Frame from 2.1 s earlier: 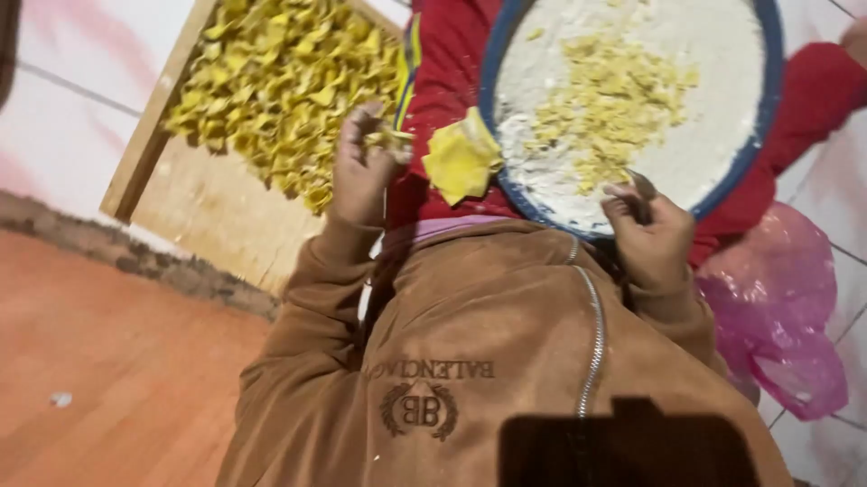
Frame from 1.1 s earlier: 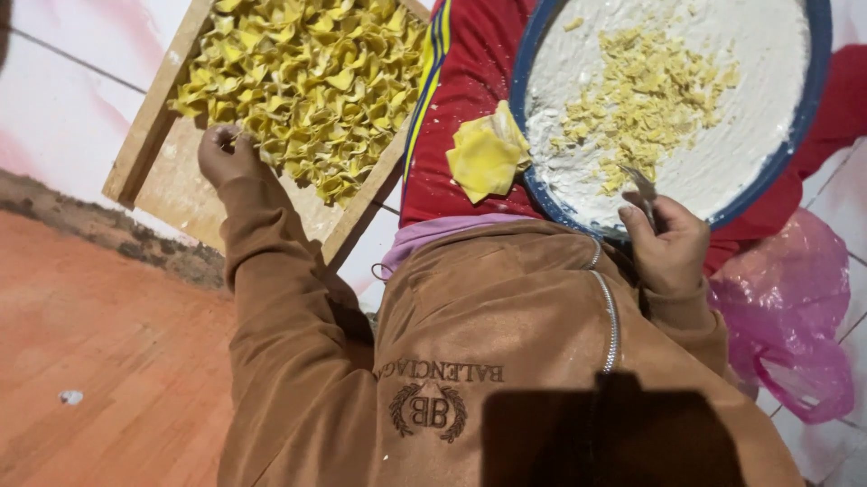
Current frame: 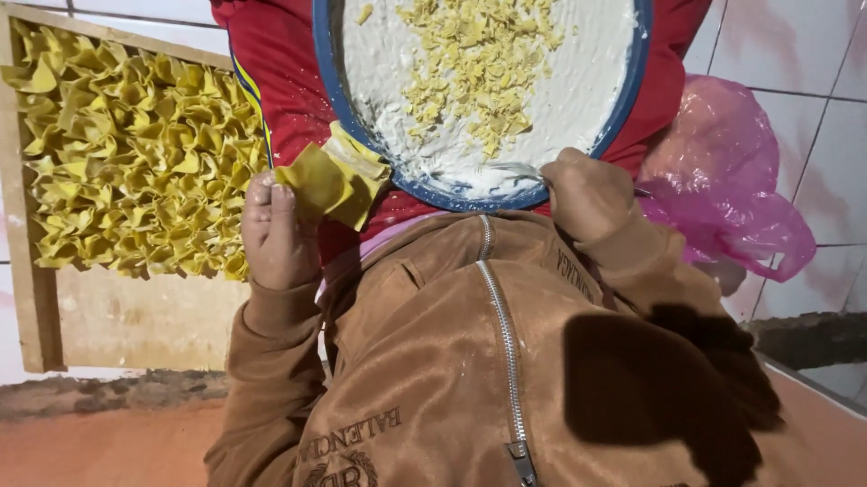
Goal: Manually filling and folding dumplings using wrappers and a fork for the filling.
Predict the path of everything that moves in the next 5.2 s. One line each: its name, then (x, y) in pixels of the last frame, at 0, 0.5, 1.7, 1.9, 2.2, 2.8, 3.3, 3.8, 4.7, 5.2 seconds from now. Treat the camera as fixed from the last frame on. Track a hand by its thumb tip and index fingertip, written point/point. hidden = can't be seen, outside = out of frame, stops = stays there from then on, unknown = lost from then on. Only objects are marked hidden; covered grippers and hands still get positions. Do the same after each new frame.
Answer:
metal fork: (528, 173) (515, 187) (455, 183) (451, 170) (430, 153) (500, 148) (458, 161) (468, 160) (451, 182) (461, 169)
yellow dumpling wrapper: (316, 181) (338, 178) (333, 164) (348, 155) (386, 143) (354, 134) (411, 182) (399, 168) (385, 137) (401, 149)
left hand: (278, 186)/(289, 177) (327, 183)/(316, 166) (297, 167)/(322, 194) (319, 144)/(339, 174) (355, 134)/(383, 120) (315, 122)/(342, 133) (392, 162)/(401, 199) (370, 151)/(377, 187) (336, 132)/(372, 112) (351, 137)/(391, 125)
right hand: (552, 181)/(553, 193) (520, 189)/(516, 191) (460, 187)/(455, 188) (463, 173)/(453, 166) (454, 162)/(442, 152) (500, 151)/(488, 139) (481, 148)/(474, 158) (489, 156)/(482, 163) (466, 181)/(455, 181) (445, 173)/(435, 150)

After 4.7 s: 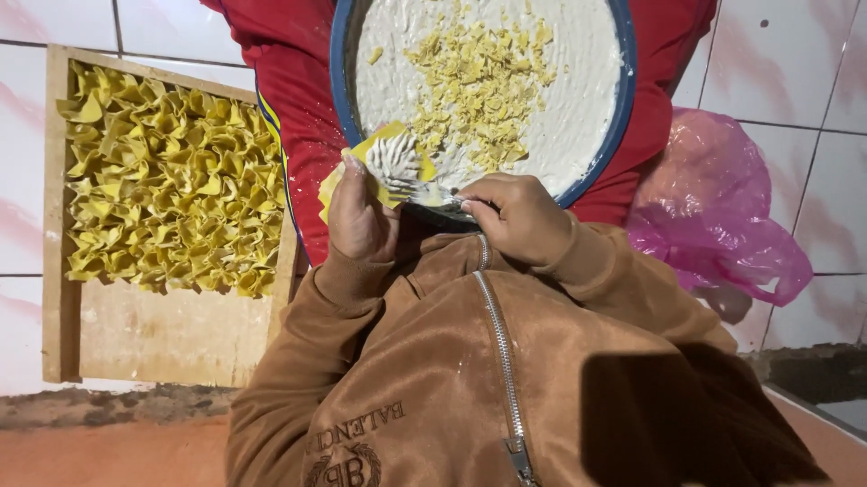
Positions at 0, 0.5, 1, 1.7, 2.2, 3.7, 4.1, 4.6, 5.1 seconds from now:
metal fork: (452, 202) (462, 190) (458, 188) (468, 197) (490, 178) (482, 159) (504, 162) (515, 164) (512, 168)
yellow dumpling wrapper: (393, 164) (409, 174) (420, 199) (423, 194) (427, 195) (368, 191) (151, 300) (159, 308) (135, 285)
left hand: (348, 155)/(382, 138) (362, 159)/(398, 150) (394, 170)/(409, 218) (424, 188)/(431, 171) (420, 193)/(427, 179) (371, 194)/(359, 173) (160, 269)/(137, 283) (169, 308)/(159, 316) (138, 289)/(133, 291)
right hand: (467, 201)/(457, 200) (447, 193)/(438, 172) (436, 198)/(431, 174) (436, 199)/(432, 183) (458, 182)/(455, 165) (459, 168)/(462, 159) (477, 186)/(476, 182) (497, 175)/(494, 173) (492, 176)/(493, 175)

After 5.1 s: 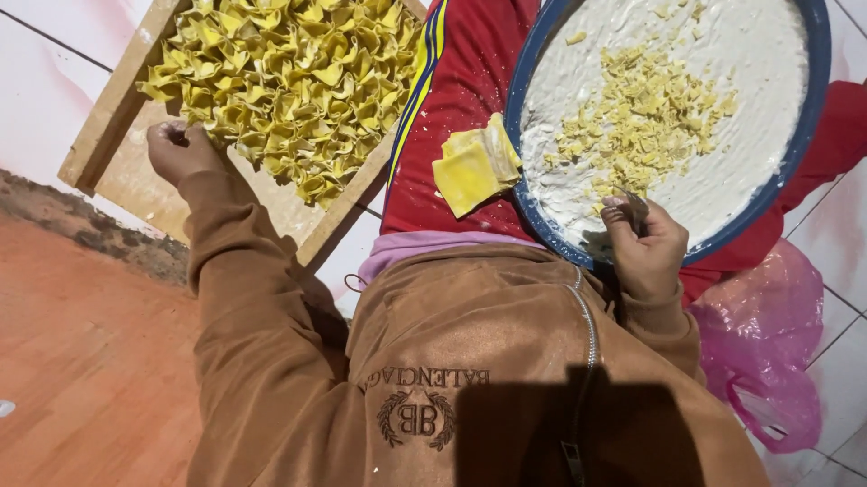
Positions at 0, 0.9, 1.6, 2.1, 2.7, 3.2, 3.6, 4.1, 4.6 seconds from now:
metal fork: (634, 211) (594, 224) (588, 245) (580, 235) (597, 210) (608, 183) (583, 184) (549, 175) (560, 181)
yellow dumpling wrapper: (466, 179) (469, 172) (468, 168) (470, 168) (480, 139) (527, 155) (529, 179) (491, 149) (496, 144)
left hand: (190, 133)/(186, 132) (470, 211)/(465, 199) (469, 203)/(466, 201) (463, 199)/(462, 196) (456, 125)/(470, 122) (499, 131)/(516, 124) (509, 151)/(513, 152) (468, 143)/(484, 126) (474, 126)/(500, 119)
right hand: (609, 208)/(609, 207) (609, 236)/(600, 242) (594, 249)/(586, 247) (586, 245)/(579, 242) (601, 223)/(598, 212) (613, 202)/(617, 193) (571, 198)/(584, 186) (561, 183)/(556, 173) (574, 192)/(576, 189)

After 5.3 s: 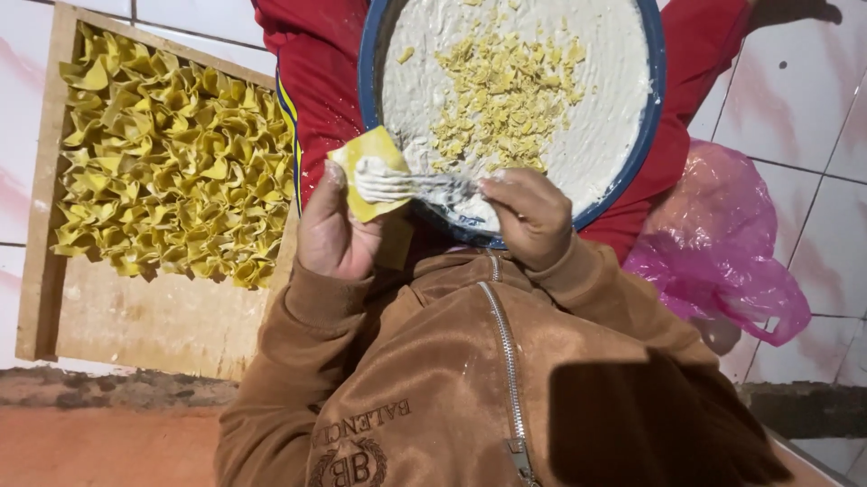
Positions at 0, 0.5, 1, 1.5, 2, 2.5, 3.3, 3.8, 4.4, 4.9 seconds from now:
metal fork: (458, 185) (470, 187) (466, 187) (502, 142) (474, 172) (471, 190) (469, 214) (486, 182) (477, 181) (436, 188)
yellow dumpling wrapper: (371, 173) (415, 201) (424, 201) (428, 205) (440, 180) (437, 207) (438, 195) (445, 203) (449, 182) (407, 205)
left hand: (336, 164)/(363, 144) (392, 190)/(398, 211) (415, 177)/(417, 207) (406, 169)/(387, 202) (405, 155)/(443, 158) (425, 174)/(454, 187) (450, 204)/(447, 184) (441, 205)/(448, 187) (438, 195)/(436, 174) (413, 210)/(410, 189)
right hand: (485, 191)/(476, 188) (498, 184)/(489, 189) (496, 172)/(507, 189) (528, 132)/(525, 153) (469, 183)/(467, 184) (456, 189)/(452, 183) (454, 213)/(446, 199) (474, 194)/(472, 195) (448, 192)/(461, 178) (435, 199)/(434, 184)

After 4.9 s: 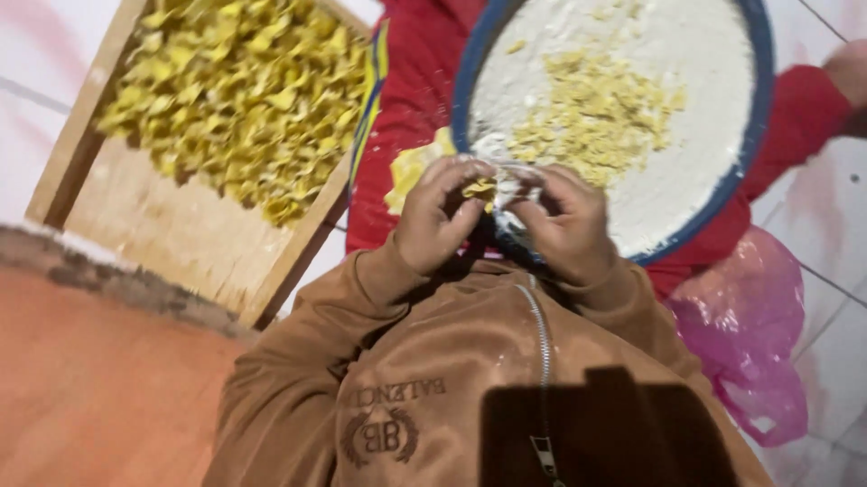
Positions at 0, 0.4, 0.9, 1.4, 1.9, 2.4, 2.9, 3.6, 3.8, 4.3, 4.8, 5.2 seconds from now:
metal fork: (515, 181) (568, 177) (571, 187) (587, 200) (583, 202) (568, 198) (551, 203) (538, 204) (552, 224) (530, 226) (529, 192) (524, 197)
wooden tray of dumplings: (217, 142) (217, 142) (217, 142) (213, 144) (226, 101) (250, 34) (245, 45) stops
yellow dumpling wrapper: (478, 189) (238, 202) (275, 225) hidden hidden hidden hidden hidden hidden hidden hidden hidden
yellow dumpling wrapper: (432, 228) (432, 228) (432, 228) (432, 228) (432, 228) (432, 228) (441, 223) (404, 196) (408, 189) (420, 163) (483, 175) (479, 178)
left hand: (481, 197)/(486, 174) (266, 212)/(246, 212) (292, 239)/(274, 240) (308, 266)/(275, 278) (335, 213)/(304, 228) (358, 133)/(352, 140) (441, 233)/(438, 224) (366, 174)/(414, 167) (404, 193)/(417, 181) (415, 178)/(435, 160) (472, 154)/(493, 152) (464, 155)/(487, 155)
right hand: (509, 192)/(514, 177) (544, 193)/(540, 185) (543, 196)/(542, 188) (561, 205)/(558, 198) (559, 207)/(556, 202) (561, 216)/(563, 208) (567, 221)/(559, 206) (553, 221)/(538, 215) (570, 235)/(556, 232) (540, 229)/(534, 223) (540, 209)/(539, 197) (543, 209)/(539, 204)

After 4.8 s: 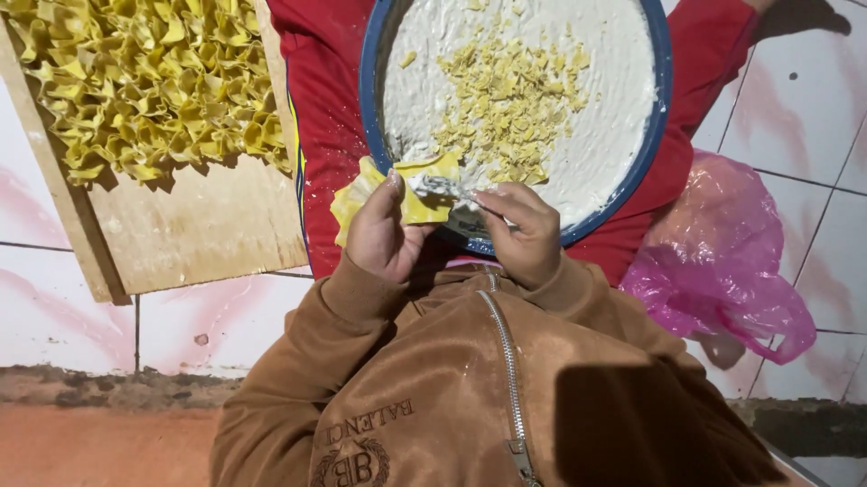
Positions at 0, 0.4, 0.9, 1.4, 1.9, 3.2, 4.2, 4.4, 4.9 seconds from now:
metal fork: (463, 193) (464, 198) (482, 188) (485, 191) (499, 195) (495, 197) (471, 210) (474, 206) (489, 215)
yellow dumpling wrapper: (425, 188) (422, 191) (419, 192) (422, 215) (429, 208) (410, 166) (452, 197) stops
left hand: (402, 173)/(425, 165) (396, 176)/(419, 169) (396, 185)/(407, 212) (418, 198)/(425, 225) (414, 190)/(410, 218) (381, 159)/(398, 153) (434, 194)/(450, 218) (431, 198)/(453, 208) (438, 199)/(452, 177)
right hand: (479, 206)/(472, 196) (486, 205)/(479, 201) (506, 196)/(497, 191) (518, 188)/(506, 192) (525, 198)/(515, 197) (494, 214)/(504, 202) (465, 193)/(458, 181) (469, 193)/(461, 183) (459, 207)/(463, 191)

